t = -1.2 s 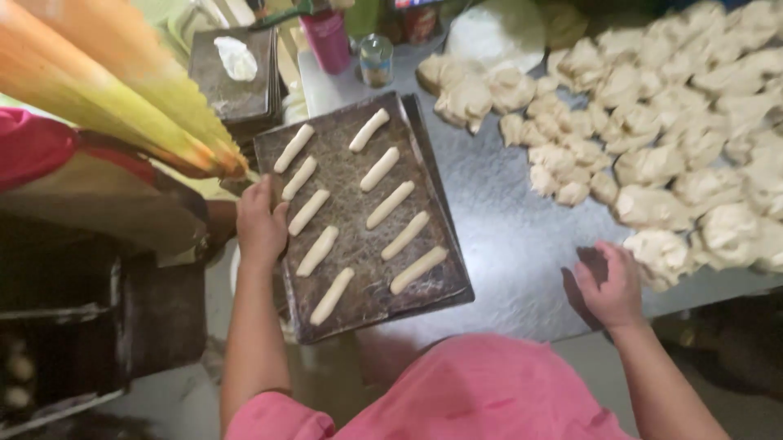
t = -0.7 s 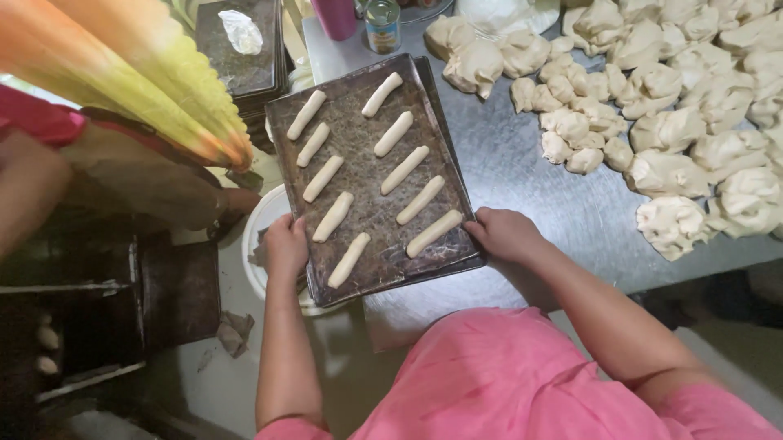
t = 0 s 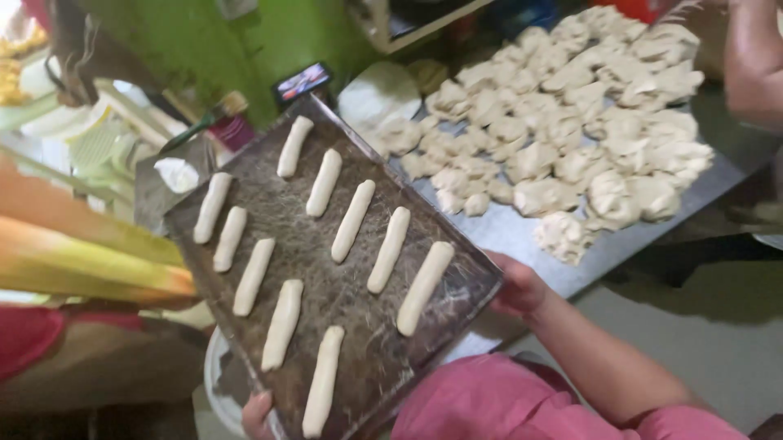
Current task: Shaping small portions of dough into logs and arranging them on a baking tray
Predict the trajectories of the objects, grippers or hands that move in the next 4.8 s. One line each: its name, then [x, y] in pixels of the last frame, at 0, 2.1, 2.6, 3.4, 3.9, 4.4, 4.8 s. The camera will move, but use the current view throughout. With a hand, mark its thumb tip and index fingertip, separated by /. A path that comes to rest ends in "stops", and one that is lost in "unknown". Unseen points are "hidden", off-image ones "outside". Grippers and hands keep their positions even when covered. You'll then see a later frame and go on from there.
small dough piece: hidden hidden hidden [452, 196] [420, 220] [388, 182] [388, 182]
left hand: [276, 401]/[270, 365] [554, 275]/[517, 247] [422, 177]/[409, 175] [459, 207]/[455, 211] [416, 236]/[406, 230] [451, 157]/[446, 140] [396, 162]/[396, 160]

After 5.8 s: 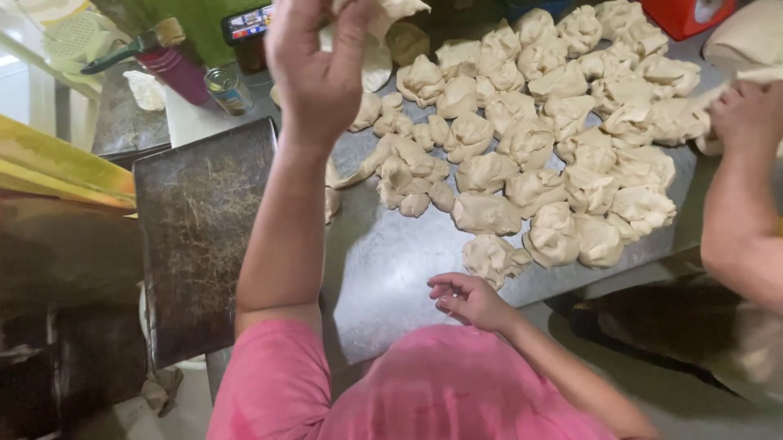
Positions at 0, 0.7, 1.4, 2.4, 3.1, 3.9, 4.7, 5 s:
small dough piece: [382, 15] [353, 218] stops
small dough piece: hidden hidden [319, 115] [256, 306] [340, 356] [416, 171] hidden hidden
small dough piece: hidden hidden hidden hidden hidden hidden [367, 130] [373, 110]
left hand: [360, 6]/outside [373, 158]/[367, 143] [307, 98]/[298, 92] [206, 122]/[186, 146] [344, 364]/[337, 374] [313, 166]/[307, 159] [367, 124]/[361, 113] [376, 152]/[359, 126]
right hand: [440, 301]/[430, 285] [477, 333]/[461, 314] [474, 304]/[469, 275] [387, 273]/[354, 223] [359, 335]/[358, 344] [437, 158]/[428, 144] [373, 156]/[368, 125] [372, 131]/[381, 125]

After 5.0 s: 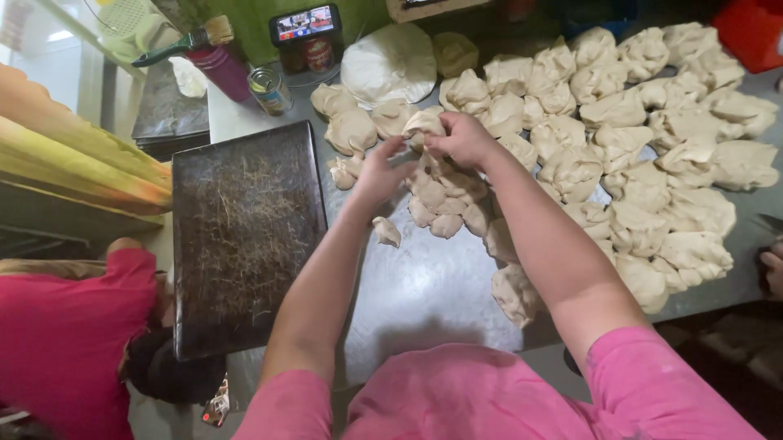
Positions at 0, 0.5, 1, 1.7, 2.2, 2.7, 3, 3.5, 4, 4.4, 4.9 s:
small dough piece: [423, 125] [440, 47] [345, 188] hidden hidden hidden hidden hidden hidden hidden hidden
small dough piece: hidden hidden [442, 110] [485, 63] [390, 247] [353, 245] hidden hidden hidden hidden hidden
small dough piece: hidden hidden hidden hidden [567, 78] [390, 152] stops
small dough piece: hidden hidden hidden hidden [472, 152] [461, 152] [455, 126] [388, 138] [376, 162] hidden hidden
small dough piece: hidden hidden hidden hidden hidden hidden hidden hidden [439, 117] [441, 75] hidden
left hand: [421, 167]/[406, 138] [433, 165]/[423, 149] [341, 180]/[354, 184] [452, 153]/[409, 108] [409, 247]/[405, 234] [366, 244]/[357, 217] [424, 161]/[411, 125] [371, 143]/[367, 136] [377, 173]/[374, 162] [412, 177]/[406, 171] [426, 185]/[417, 172]
right hand: [420, 146]/[429, 141] [460, 17]/[452, 23] [443, 138]/[438, 123] [501, 44]/[505, 36] [555, 81]/[569, 71] [479, 158]/[466, 146] [461, 140]/[464, 124] [434, 158]/[423, 111] [456, 151]/[433, 119] [441, 84]/[444, 83] [447, 148]/[448, 156]

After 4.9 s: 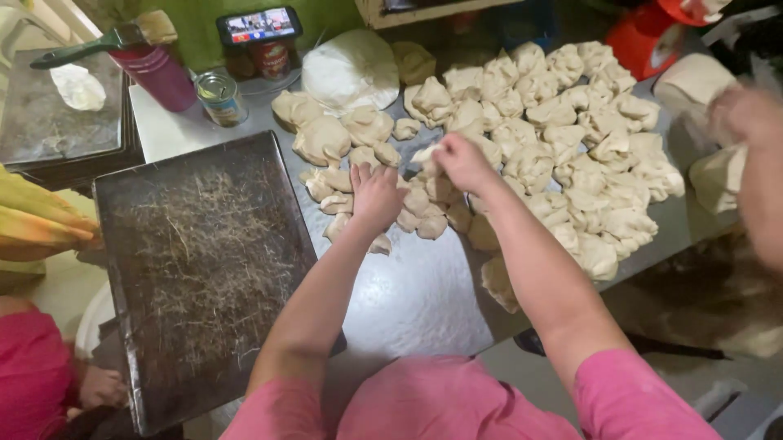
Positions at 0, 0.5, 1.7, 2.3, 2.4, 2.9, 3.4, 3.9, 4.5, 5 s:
small dough portion: hidden hidden hidden hidden hidden [426, 223] [439, 271] [393, 303] [399, 316] [419, 325]
small dough piece: [427, 155] [655, 46] hidden hidden hidden hidden hidden hidden hidden hidden
small dough piece: hidden hidden [431, 176] [379, 184] stops
small dough piece: hidden hidden [495, 141] [543, 159] [607, 151] hidden hidden hidden hidden hidden
small dough piece: hidden hidden hidden hidden hidden [422, 228] [553, 176] hidden hidden hidden
small dough piece: hidden hidden hidden hidden hidden hidden [475, 244] [414, 233] [464, 247] [414, 202]
left hand: [406, 188]/[394, 176] [440, 189]/[448, 165] [438, 191]/[429, 177] [422, 207]/[405, 165] [413, 207]/[394, 177] [428, 214]/[416, 209] [444, 262]/[435, 230] [402, 294]/[386, 248] [366, 298]/[358, 283] [412, 315]/[398, 299]
right hand: [435, 149]/[437, 157] [644, 63]/[667, 46] [509, 160]/[514, 151] [542, 176]/[561, 158] [596, 165]/[631, 155] [427, 241]/[412, 217] [525, 198]/[528, 165] [414, 246]/[414, 226] [445, 330]/[449, 332] [411, 223]/[413, 221]

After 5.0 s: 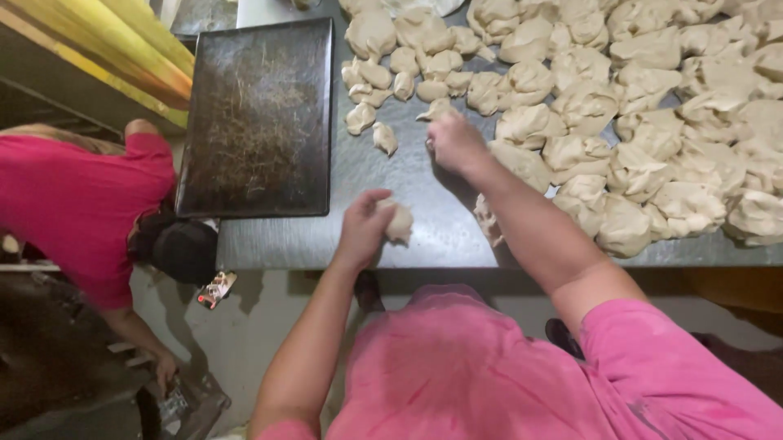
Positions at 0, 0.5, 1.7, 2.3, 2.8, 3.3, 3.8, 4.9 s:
small dough portion: [396, 221] [398, 214] [395, 221] [392, 213] [402, 212] [393, 228] [393, 228] [391, 239]
left hand: [391, 209]/[385, 191] [397, 237]/[393, 205] [389, 282]/[390, 261] [386, 238]/[380, 210] [396, 224]/[401, 192] [391, 204]/[392, 184] [391, 211]/[389, 197] [390, 243]/[386, 224]
right hand: [430, 133]/[436, 134] [392, 242]/[409, 210] [393, 270]/[392, 251] [385, 239]/[404, 205] [396, 217]/[423, 189] [391, 203]/[403, 179] [383, 218]/[400, 200] [392, 241]/[407, 227]

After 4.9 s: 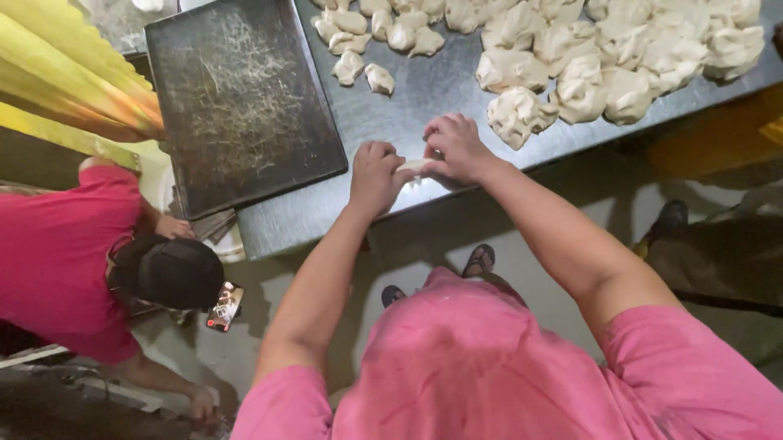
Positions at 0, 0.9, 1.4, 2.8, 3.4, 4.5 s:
small dough piece: [379, 79] [379, 79] [379, 79] [379, 79] [404, 81] [415, 129]
small dough portion: [414, 167] [408, 121] hidden [294, 140] stops
left hand: [415, 170]/[404, 155] [412, 91]/[375, 62] [425, 114]/[393, 84] [288, 157]/[274, 150] [405, 74]/[399, 68] [439, 172]/[425, 150]
right hand: [416, 168]/[426, 151] [481, 153]/[470, 124] [482, 152]/[472, 111] [355, 115]/[338, 85] [451, 151]/[445, 117] [439, 173]/[430, 150]

